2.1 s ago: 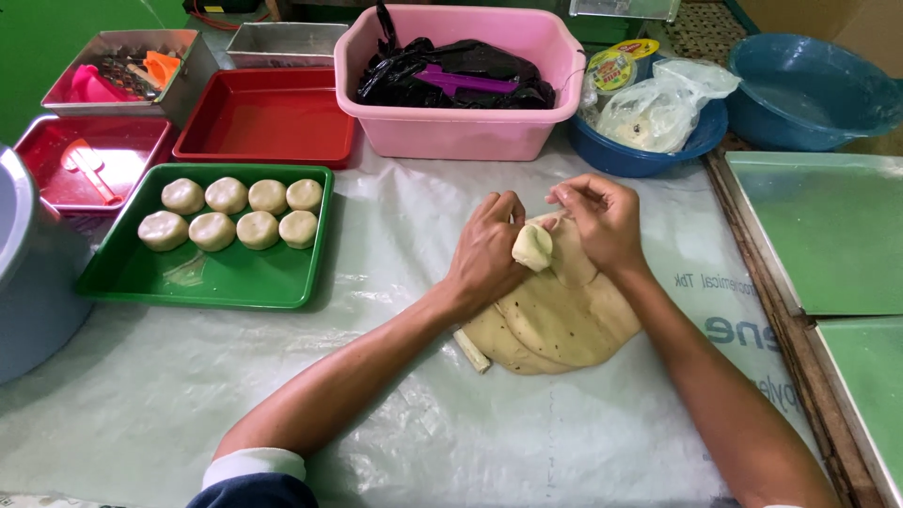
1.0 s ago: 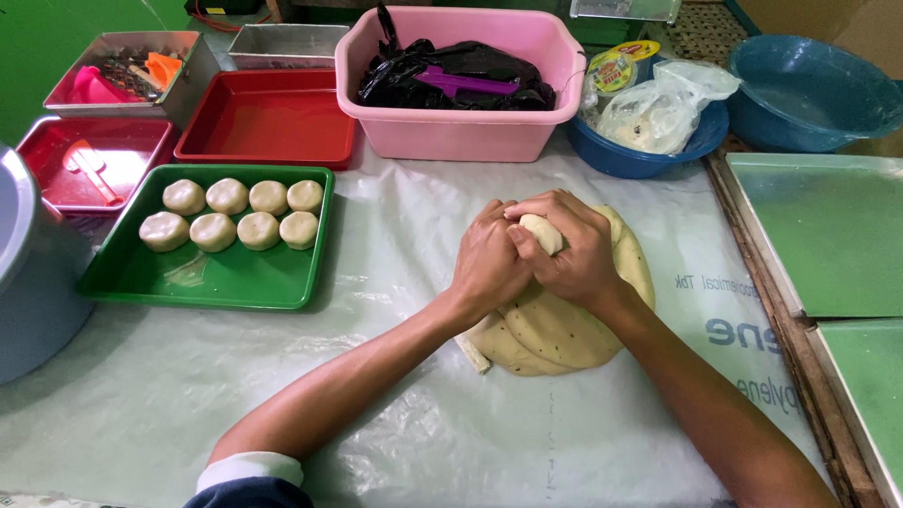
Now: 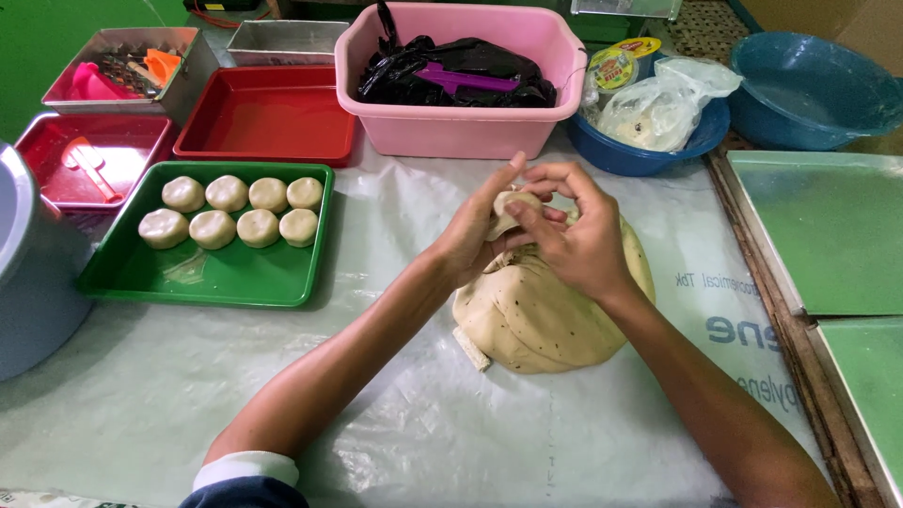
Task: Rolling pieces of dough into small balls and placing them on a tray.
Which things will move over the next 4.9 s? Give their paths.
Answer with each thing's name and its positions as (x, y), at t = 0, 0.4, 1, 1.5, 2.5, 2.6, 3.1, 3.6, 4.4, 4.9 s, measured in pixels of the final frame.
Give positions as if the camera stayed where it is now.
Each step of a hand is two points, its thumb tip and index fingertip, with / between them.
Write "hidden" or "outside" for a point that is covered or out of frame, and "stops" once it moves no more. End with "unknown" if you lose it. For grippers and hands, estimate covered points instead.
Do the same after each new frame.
small piece of dough: (514, 210) (474, 200) (471, 214) (489, 222) (458, 191) (458, 195) (469, 209) (467, 212) (449, 207) (446, 207)
left hand: (524, 156)/(542, 189) (482, 164)/(486, 191) (479, 183)/(480, 210) (509, 188)/(504, 219) (481, 170)/(481, 175) (484, 175)/(483, 181) (498, 185)/(490, 218) (476, 183)/(476, 216) (448, 178)/(452, 204) (447, 177)/(451, 201)
right hand: (509, 198)/(526, 171) (514, 235)/(516, 213) (506, 240)/(509, 235) (542, 192)/(538, 204) (507, 220)/(503, 225) (510, 215)/(505, 234) (505, 261)/(509, 228) (506, 238)/(508, 230) (475, 236)/(492, 228) (461, 248)/(500, 246)

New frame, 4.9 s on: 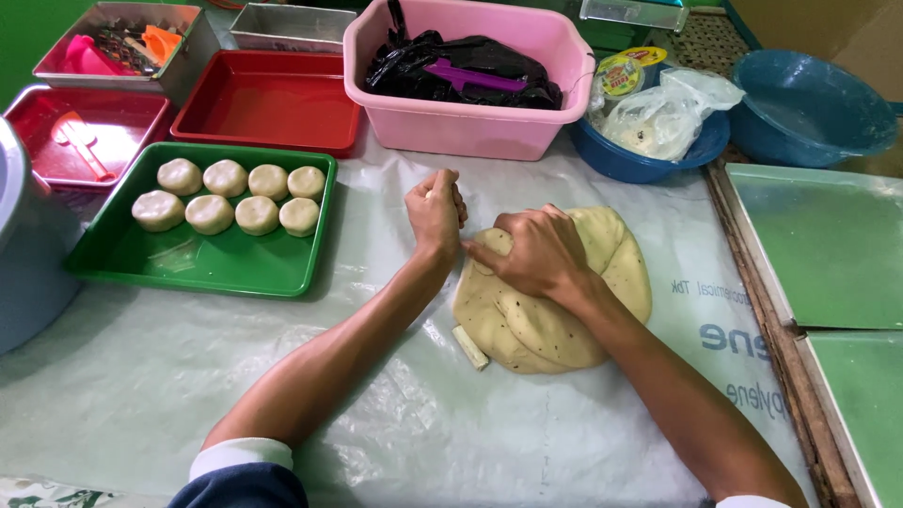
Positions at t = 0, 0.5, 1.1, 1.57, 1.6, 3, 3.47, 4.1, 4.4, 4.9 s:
small piece of dough: (450, 202) (449, 203) (448, 200) (453, 204) (453, 205) (474, 204) (473, 205) (472, 206) (469, 204) (459, 197)
left hand: (452, 171)/(455, 196) (452, 173)/(455, 197) (460, 175)/(462, 200) (468, 181)/(469, 205) (469, 182)/(469, 207) (511, 200)/(506, 216) (510, 201)/(505, 218) (508, 202)/(505, 218) (503, 196)/(501, 213) (486, 174)/(486, 203)
right hand: (464, 244)/(503, 244) (472, 227)/(508, 237) (501, 277)/(502, 227) (499, 262)/(504, 246) (500, 262)/(504, 245) (533, 221)/(521, 222) (520, 234)/(515, 230) (520, 251)/(523, 239) (498, 261)/(519, 236) (490, 260)/(516, 237)

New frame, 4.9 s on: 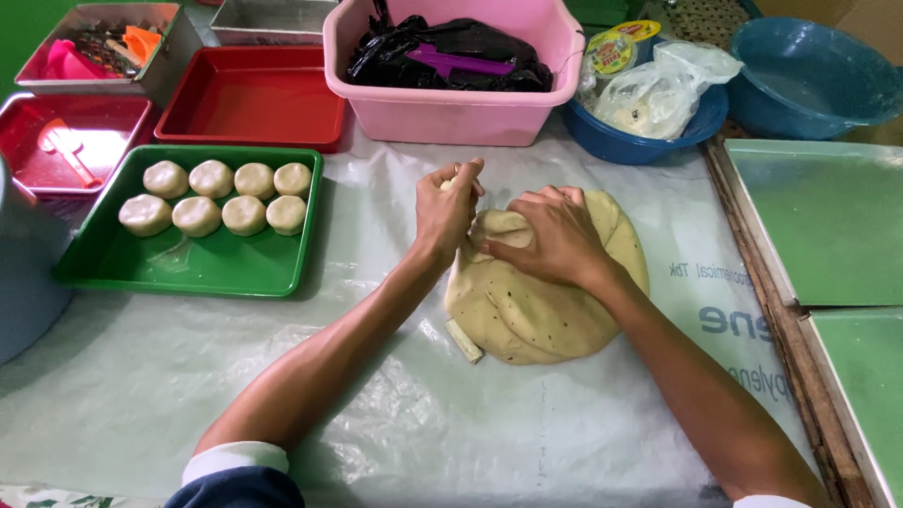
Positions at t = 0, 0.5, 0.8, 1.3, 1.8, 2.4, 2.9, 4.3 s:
small piece of dough: (450, 188) (521, 221) (547, 213) (620, 184) (586, 196) (536, 199) (529, 208) (548, 219)
left hand: (477, 163)/(478, 193) (507, 145)/(558, 193) (501, 147)/(566, 178) (528, 174)/(544, 199) (500, 170)/(505, 187) (532, 169)/(548, 212) (544, 196)/(538, 216) (554, 228)/(546, 234)
right hand: (484, 251)/(511, 227) (499, 238)/(504, 180) (548, 185)/(528, 193) (646, 114)/(611, 177) (565, 159)/(555, 167) (523, 205)/(507, 151) (503, 237)/(505, 165) (512, 224)/(520, 203)

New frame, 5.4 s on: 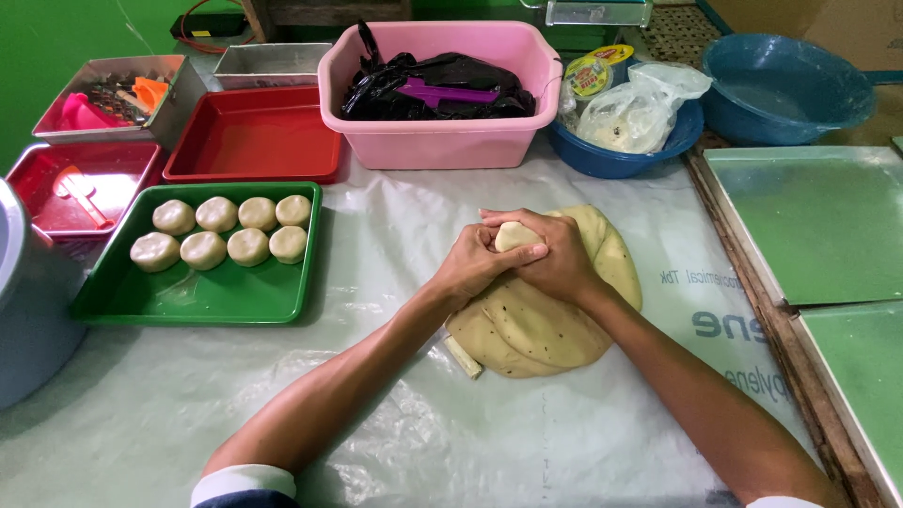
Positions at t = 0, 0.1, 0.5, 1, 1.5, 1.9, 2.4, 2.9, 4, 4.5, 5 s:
small piece of dough: (518, 240) (520, 239) (526, 238) (536, 228) (522, 230) (536, 232) (520, 231) (517, 236) (523, 237) (523, 240) (515, 242)
left hand: (534, 232)/(531, 239) (531, 229)/(531, 240) (524, 227)/(528, 236) (532, 238)/(521, 251) (531, 235)/(533, 234) (529, 234)/(522, 247) (534, 220)/(537, 236) (544, 253)/(535, 248) (525, 220)/(532, 233) (542, 256)/(534, 248) (535, 242)/(528, 248)
right hand: (499, 242)/(504, 224) (498, 243)/(503, 225) (496, 257)/(498, 185) (507, 233)/(513, 220) (508, 259)/(492, 183) (493, 226)/(500, 219) (510, 250)/(499, 196) (491, 248)/(486, 204) (497, 259)/(505, 175) (498, 247)/(497, 230) (497, 261)/(482, 200)

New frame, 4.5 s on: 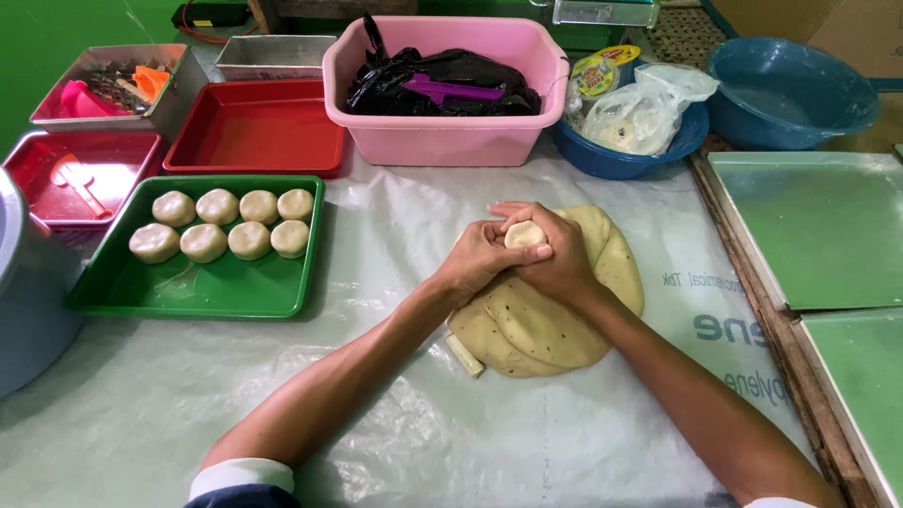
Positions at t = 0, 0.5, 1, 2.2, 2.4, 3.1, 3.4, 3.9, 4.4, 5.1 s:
small piece of dough: (525, 238) (517, 240) (521, 235) (520, 237) (521, 235) (527, 238) (538, 230) (521, 233) (542, 227) (536, 233)
left hand: (544, 255)/(536, 246) (537, 240)/(529, 247) (539, 235)/(530, 242) (531, 222)/(536, 231) (534, 226)/(533, 238) (533, 226)/(535, 234) (535, 230)/(526, 249) (525, 211)/(530, 239) (505, 204)/(526, 230) (537, 229)/(536, 236)
right hand: (500, 244)/(499, 227) (499, 259)/(485, 197) (493, 249)/(489, 207) (499, 255)/(492, 193) (496, 248)/(492, 195) (504, 254)/(509, 173) (498, 237)/(505, 215) (501, 257)/(510, 190) (518, 216)/(545, 232) (558, 216)/(550, 204)

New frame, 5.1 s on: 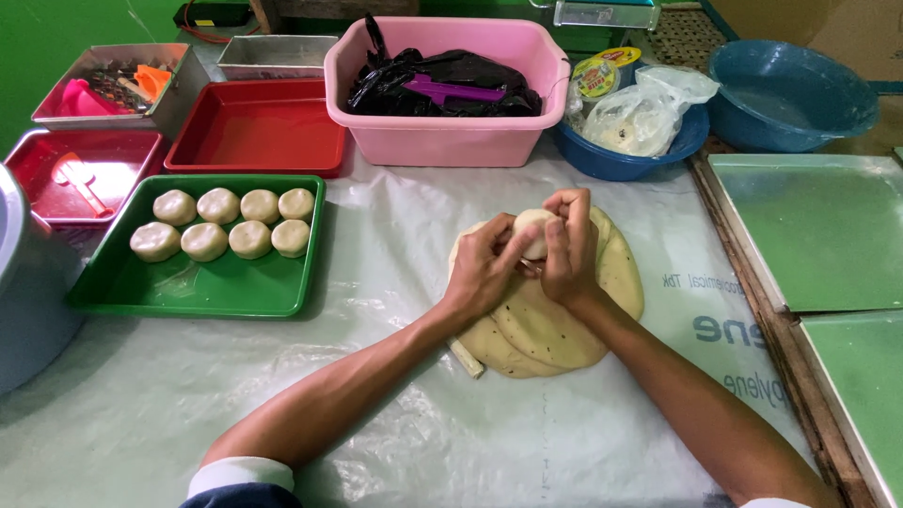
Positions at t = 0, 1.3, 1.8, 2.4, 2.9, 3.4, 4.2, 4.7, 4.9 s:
small piece of dough: (535, 233) (516, 240) (545, 229) (514, 231) (494, 231) (493, 244) (507, 232) (547, 237) (488, 258)
left hand: (536, 229)/(535, 236) (544, 253)/(535, 250) (531, 223)/(534, 242) (539, 237)/(534, 248) (516, 212)/(516, 244) (515, 220)/(515, 245) (479, 189)/(524, 213) (466, 176)/(506, 181) (446, 174)/(501, 171)
right hand: (557, 216)/(549, 204) (502, 255)/(487, 202) (516, 219)/(517, 224) (500, 251)/(502, 211) (542, 231)/(530, 178) (542, 217)/(520, 195) (493, 249)/(497, 201) (519, 201)/(517, 237) (459, 272)/(467, 226)

